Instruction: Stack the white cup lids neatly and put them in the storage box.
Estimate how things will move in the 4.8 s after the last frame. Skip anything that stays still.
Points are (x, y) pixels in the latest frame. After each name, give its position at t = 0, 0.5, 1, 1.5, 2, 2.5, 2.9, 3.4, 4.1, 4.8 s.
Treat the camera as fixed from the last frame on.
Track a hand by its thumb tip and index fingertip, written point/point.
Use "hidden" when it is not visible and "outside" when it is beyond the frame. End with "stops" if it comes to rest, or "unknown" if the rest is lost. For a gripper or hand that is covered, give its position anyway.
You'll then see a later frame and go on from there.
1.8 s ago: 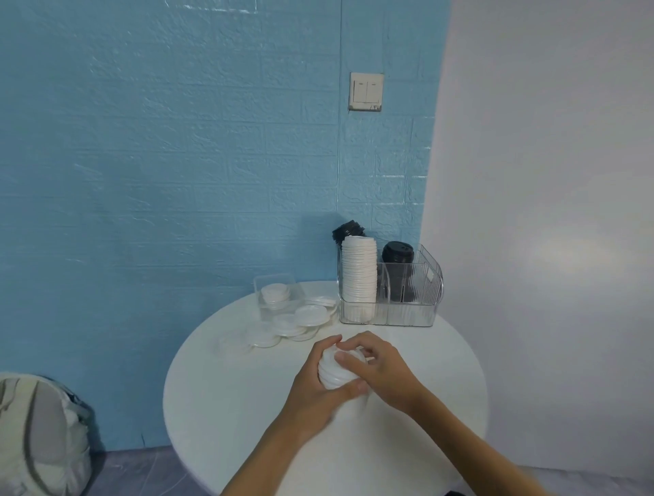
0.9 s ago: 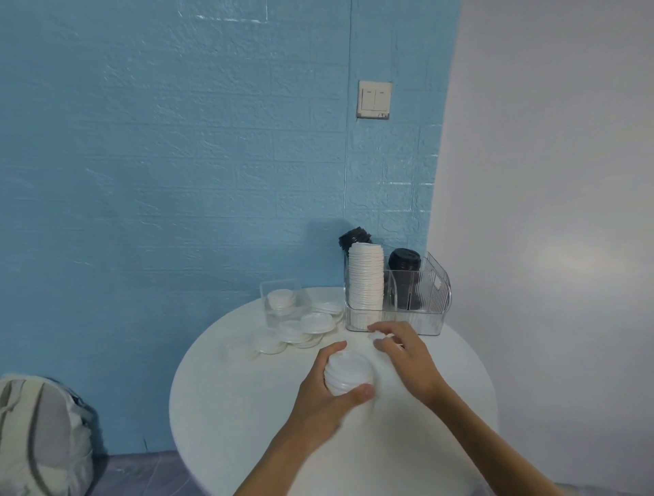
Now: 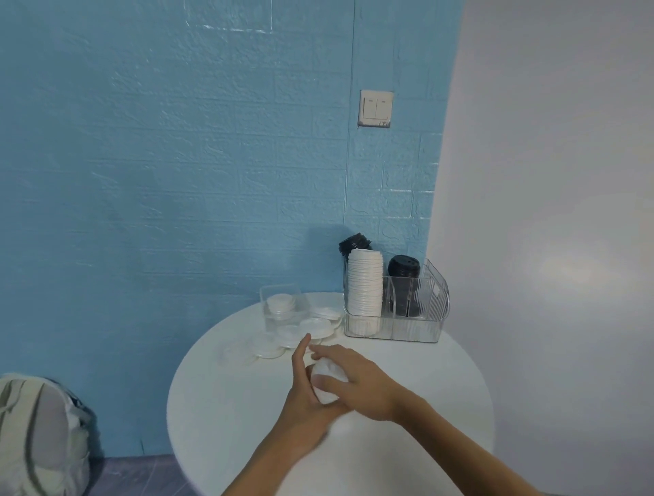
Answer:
tall stack of white lids: (330, 389) (315, 387) (314, 384) (306, 390) (300, 394) (305, 377) (304, 379) (305, 379) (304, 385) (288, 389)
white cup lid: (329, 374) (314, 368) (313, 364) hidden hidden hidden hidden hidden hidden hidden
white cup lid: (319, 349) (332, 351) (352, 352) (295, 366) (296, 373) (302, 361) (301, 361) (303, 362) hidden hidden
white cup lid: (317, 327) (317, 327) (317, 327) (317, 327) (317, 327) (306, 319) (307, 329) (308, 336) (301, 359) (286, 367)
left hand: (358, 404)/(314, 336) (333, 399)/(312, 361) (337, 396)/(306, 344) (329, 393)/(270, 337) (332, 402)/(276, 335) (331, 386)/(298, 342) (331, 388)/(299, 343) (333, 388)/(300, 343) (327, 390)/(284, 336) (326, 396)/(285, 340)
right hand: (314, 377)/(307, 351) (327, 362)/(330, 348) (338, 365)/(342, 337) (280, 364)/(283, 362) (287, 365)/(282, 375) (295, 319)/(305, 309) (297, 335)/(306, 332) (303, 352)/(311, 331) (292, 382)/(289, 346) (273, 364)/(272, 357)

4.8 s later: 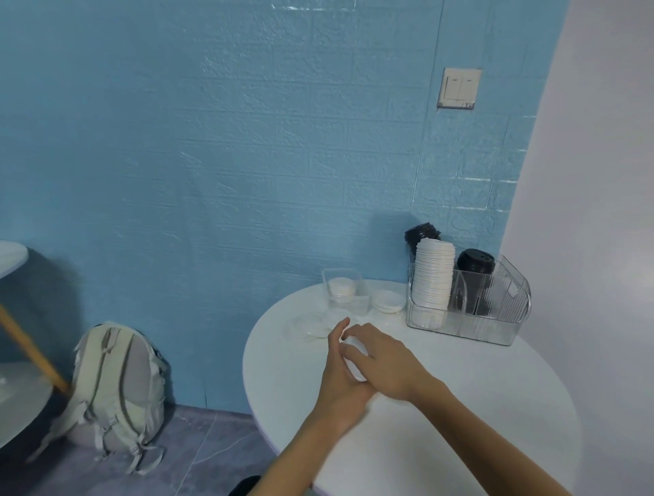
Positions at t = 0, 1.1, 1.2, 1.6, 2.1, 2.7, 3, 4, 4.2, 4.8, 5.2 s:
tall stack of white lids: (356, 369) (325, 360) (324, 363) (317, 366) (323, 362) (327, 366) (327, 364) (325, 367) (324, 369) (328, 363) (326, 362)
white cup lid: (354, 348) (322, 341) hidden hidden hidden hidden hidden hidden hidden hidden hidden
white cup lid: (319, 327) (326, 307) (320, 339) (315, 347) (319, 343) (324, 341) (324, 341) hidden hidden hidden hidden
white cup lid: (356, 318) (356, 318) (356, 318) (356, 318) (356, 318) (359, 340) (348, 311) (313, 337) (313, 340) (325, 341) (322, 335)
white cup lid: (297, 330) (297, 330) (297, 330) (297, 330) (297, 330) (297, 330) (297, 330) (297, 330) (297, 330) (297, 330) (312, 316)
left hand: (394, 381)/(355, 322) (349, 368)/(317, 321) (348, 369)/(309, 315) (345, 367)/(305, 315) (348, 362)/(323, 326) (342, 355)/(323, 333) (342, 356)/(323, 333) (344, 359)/(305, 313) (342, 362)/(305, 314) (347, 357)/(320, 327) (340, 362)/(318, 328)
right hand: (343, 343)/(340, 336) (328, 319)/(324, 297) (319, 352)/(307, 322) (308, 346)/(298, 329) (318, 332)/(317, 306) (349, 344)/(355, 341) (359, 291)/(352, 294) (298, 338)/(298, 325) (303, 340)/(302, 319) (318, 314)/(317, 309) (302, 325)/(303, 303)

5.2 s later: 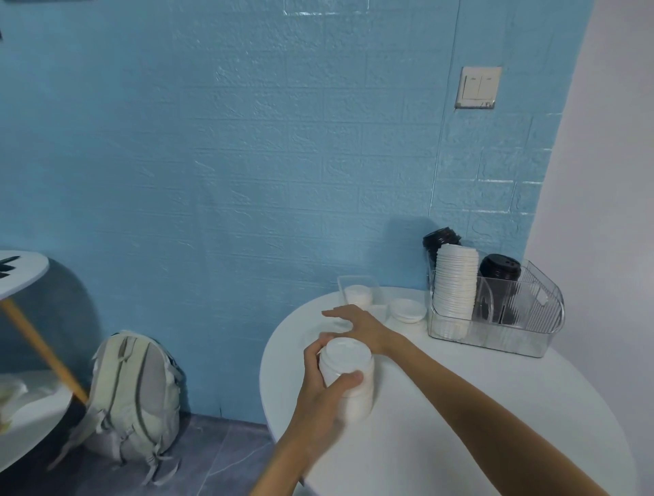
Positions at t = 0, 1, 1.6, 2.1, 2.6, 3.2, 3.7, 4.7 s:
white cup lid: (329, 327) (324, 323) (337, 331) (343, 351) (347, 358) (353, 351) stops
few nested white lids: (408, 310) (408, 310) (408, 310) (408, 310) (408, 310) (408, 310) (410, 325) (416, 357)
left hand: (362, 379)/(337, 340) (363, 380)/(336, 339) (362, 380)/(338, 341) (365, 379)/(330, 331) (363, 378)/(327, 322) (365, 377)/(345, 345) (365, 379)/(345, 339) (367, 381)/(346, 337)
right hand: (319, 336)/(320, 313) (312, 339)/(312, 312) (330, 339)/(325, 328) (324, 362)/(320, 336) (324, 364)/(318, 340) (387, 324)/(394, 297) (384, 324)/(396, 297) (394, 400)/(394, 353)

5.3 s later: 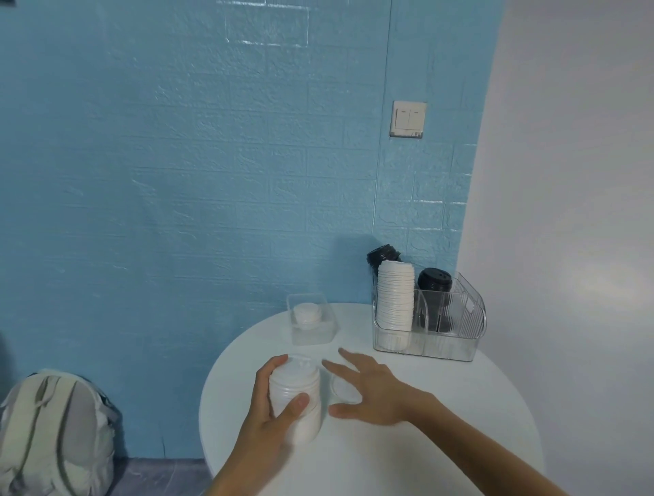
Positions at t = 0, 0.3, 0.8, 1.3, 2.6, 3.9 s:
few nested white lids: (345, 387) (345, 372) (313, 331) (306, 344) (298, 368) (297, 375)
left hand: (308, 403)/(288, 359) (308, 402)/(288, 358) (308, 399)/(288, 358) (305, 397)/(281, 356) (315, 384)/(294, 350) (321, 389)/(294, 349)
right hand: (330, 409)/(324, 357) (328, 390)/(322, 347) (310, 316)/(313, 290) (304, 339)/(312, 319) (311, 352)/(295, 346) (295, 386)/(286, 362)

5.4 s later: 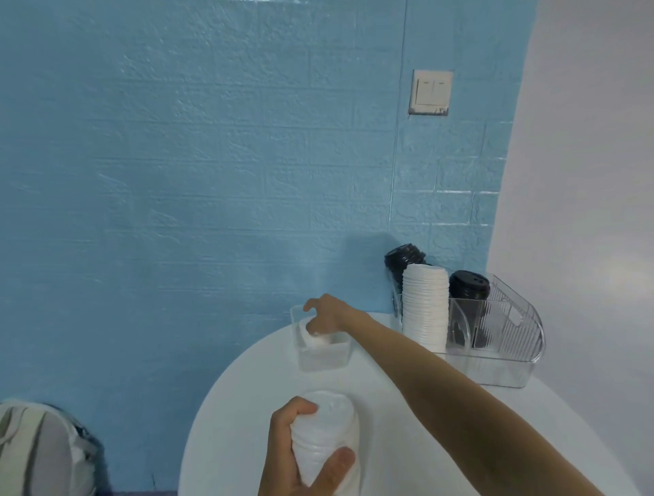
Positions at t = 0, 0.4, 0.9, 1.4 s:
tall stack of white lids: (326, 445) (325, 437) (325, 447) (325, 459)
short stack of white lids: (316, 331) (312, 330) (317, 326) (309, 359)
left hand: (365, 472)/(324, 408) (361, 459)/(323, 402) (351, 466)/(316, 408) (351, 467)/(300, 399)
right hand: (311, 328)/(305, 309) (304, 343)/(310, 310) (307, 343)/(311, 305) (292, 384)/(283, 339)

